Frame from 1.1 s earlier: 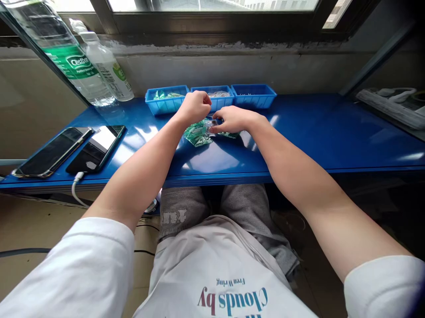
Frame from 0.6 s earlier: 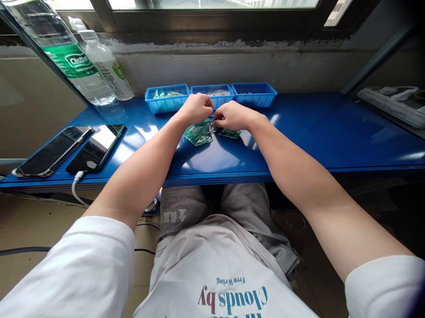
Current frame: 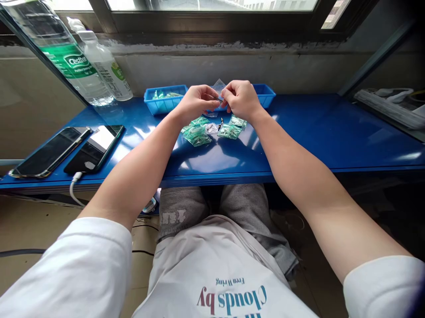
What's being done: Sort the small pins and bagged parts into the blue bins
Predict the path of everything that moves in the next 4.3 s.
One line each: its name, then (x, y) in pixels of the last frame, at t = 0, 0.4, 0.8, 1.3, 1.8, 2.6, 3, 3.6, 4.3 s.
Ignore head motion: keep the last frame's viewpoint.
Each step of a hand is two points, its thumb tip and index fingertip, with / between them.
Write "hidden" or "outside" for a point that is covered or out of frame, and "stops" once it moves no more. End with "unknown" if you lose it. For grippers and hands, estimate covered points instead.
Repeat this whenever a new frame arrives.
small clear bag of pins: (219, 90) (215, 89) (211, 86) (217, 88) (227, 80) (219, 92) stops
left hand: (221, 103)/(217, 100) (222, 96)/(214, 101) (217, 84)/(212, 94) (213, 93)/(213, 93) (215, 109)/(215, 106) (215, 115)/(216, 115) (215, 114)/(216, 113) (205, 112)/(211, 108) (207, 120)/(212, 118)
right hand: (214, 89)/(219, 100) (205, 94)/(214, 99) (210, 89)/(214, 84) (218, 89)/(215, 96) (214, 104)/(222, 84) (211, 109)/(219, 90) (211, 111)/(215, 92) (206, 139)/(202, 124) (212, 130)/(212, 126)

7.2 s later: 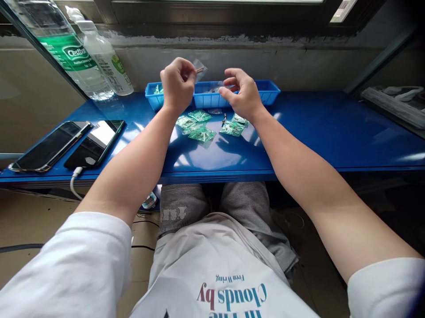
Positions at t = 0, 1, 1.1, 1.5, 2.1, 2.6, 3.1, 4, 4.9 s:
small clear bag of pins: (199, 70) (232, 59) (226, 80) (222, 88) stops
green bag of parts: (240, 119) (240, 119) (240, 119) hidden hidden hidden (237, 123) (230, 117) (219, 90)
left hand: (196, 73)/(198, 73) (209, 85)/(208, 75) (212, 88)/(211, 81) (213, 98)/(214, 94) (210, 114)/(214, 113) (209, 115)/(214, 113) (209, 116)/(214, 114) (217, 107)/(218, 111) (223, 92)/(215, 91)
right hand: (216, 91)/(218, 77) (214, 93)/(224, 72) (213, 101)/(222, 83) (212, 105)/(217, 90) (211, 112)/(212, 110) (210, 126)/(213, 118) (224, 120)/(229, 115) (225, 108)/(228, 108) (206, 92)/(221, 96)

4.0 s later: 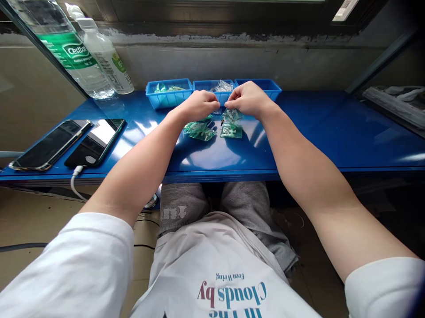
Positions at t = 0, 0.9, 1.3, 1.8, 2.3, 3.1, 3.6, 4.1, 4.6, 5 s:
green bag of parts: (231, 116) (220, 89) (222, 74) (184, 73) (187, 86) (183, 81) (181, 83) stops
small clear bag of pins: (217, 111) (217, 111) (217, 111) (217, 111) (217, 111) (217, 111) (217, 115) (221, 104) (221, 89) (222, 78)
left hand: (217, 106)/(219, 110) (224, 90)/(216, 90) (221, 87)/(217, 87) (177, 74)/(178, 69) (195, 85)/(192, 95) (206, 89)/(201, 93) (212, 82)/(206, 83) (222, 101)/(224, 100) (223, 98)/(222, 91) (221, 87)/(216, 85)
right hand: (225, 107)/(228, 107) (207, 90)/(222, 95) (213, 84)/(223, 88) (213, 124)/(213, 113) (212, 128)/(211, 117) (211, 123)/(209, 112) (213, 122)/(212, 115) (219, 108)/(218, 111) (218, 92)/(221, 92) (215, 89)/(220, 97)

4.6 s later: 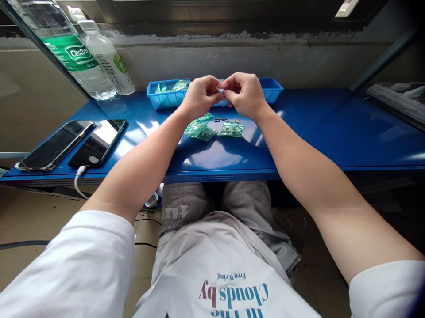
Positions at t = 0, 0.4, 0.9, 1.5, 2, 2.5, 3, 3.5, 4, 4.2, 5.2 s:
small clear bag of pins: (221, 88) (222, 77) (222, 75) (236, 58) (225, 82) stops
green bag of parts: (232, 130) (232, 130) (232, 130) (232, 130) (232, 130) (232, 130) (232, 130) (231, 129) (231, 129) (231, 126) (224, 92)
left hand: (223, 97)/(222, 90) (221, 86)/(217, 84) (220, 82)/(222, 81) (219, 81)/(220, 72) (217, 91)/(219, 86) (219, 101)/(220, 94) (236, 141)/(241, 113) (251, 153)/(252, 127) (229, 132)/(235, 130) (228, 128)/(232, 129) (223, 85)/(227, 89)
right hand: (218, 92)/(221, 91) (215, 88)/(221, 96) (221, 86)/(231, 71) (218, 93)/(224, 64) (213, 107)/(218, 87) (214, 103)/(216, 80) (231, 85)/(231, 74) (234, 91)/(233, 82) (225, 93)/(226, 88) (230, 95)/(228, 92) (212, 98)/(225, 99)

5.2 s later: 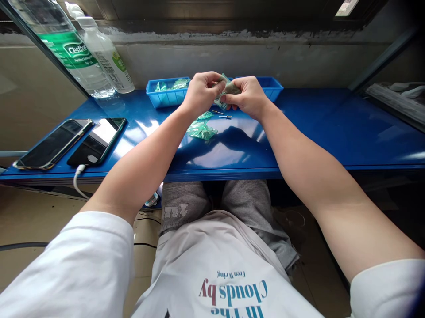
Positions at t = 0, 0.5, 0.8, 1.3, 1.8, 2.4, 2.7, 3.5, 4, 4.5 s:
green bag of parts: (224, 90) (226, 87) (202, 66) (178, 81) (182, 84) (176, 85) stops
small metal pin: (218, 113) (218, 113) (218, 113) (218, 113) (218, 113) (219, 117) (221, 114) (226, 104) (221, 94) (220, 90)
small dark metal pin: (226, 117) (226, 117) (226, 117) hidden hidden hidden hidden (228, 106) hidden hidden
left hand: (223, 84)/(227, 87) (234, 83)/(226, 89) (205, 64)/(204, 70) (190, 69)/(176, 72) (193, 78)/(182, 91) (213, 91)/(216, 87) (227, 101)/(228, 104) (221, 105)/(227, 102) (217, 95)/(223, 96) (221, 90)/(223, 88)
right hand: (212, 97)/(225, 97) (215, 91)/(228, 94) (217, 94)/(223, 96) (218, 114)/(219, 110) (216, 123)/(216, 116) (215, 120)/(217, 121) (217, 120)/(219, 118) (220, 109)/(220, 111) (214, 98)/(217, 98) (213, 84)/(218, 96)

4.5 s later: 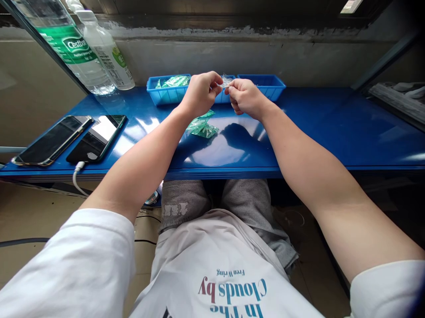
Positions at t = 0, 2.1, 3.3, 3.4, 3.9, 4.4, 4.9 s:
small dark metal pin: hidden hidden hidden (235, 105) (225, 85) (224, 78) (252, 67)
left hand: (223, 88)/(225, 86) (221, 103)/(221, 98) (235, 104)/(230, 110) (232, 102)/(230, 107) (219, 89)/(220, 96) (217, 82)/(213, 93) (220, 97)/(218, 93)

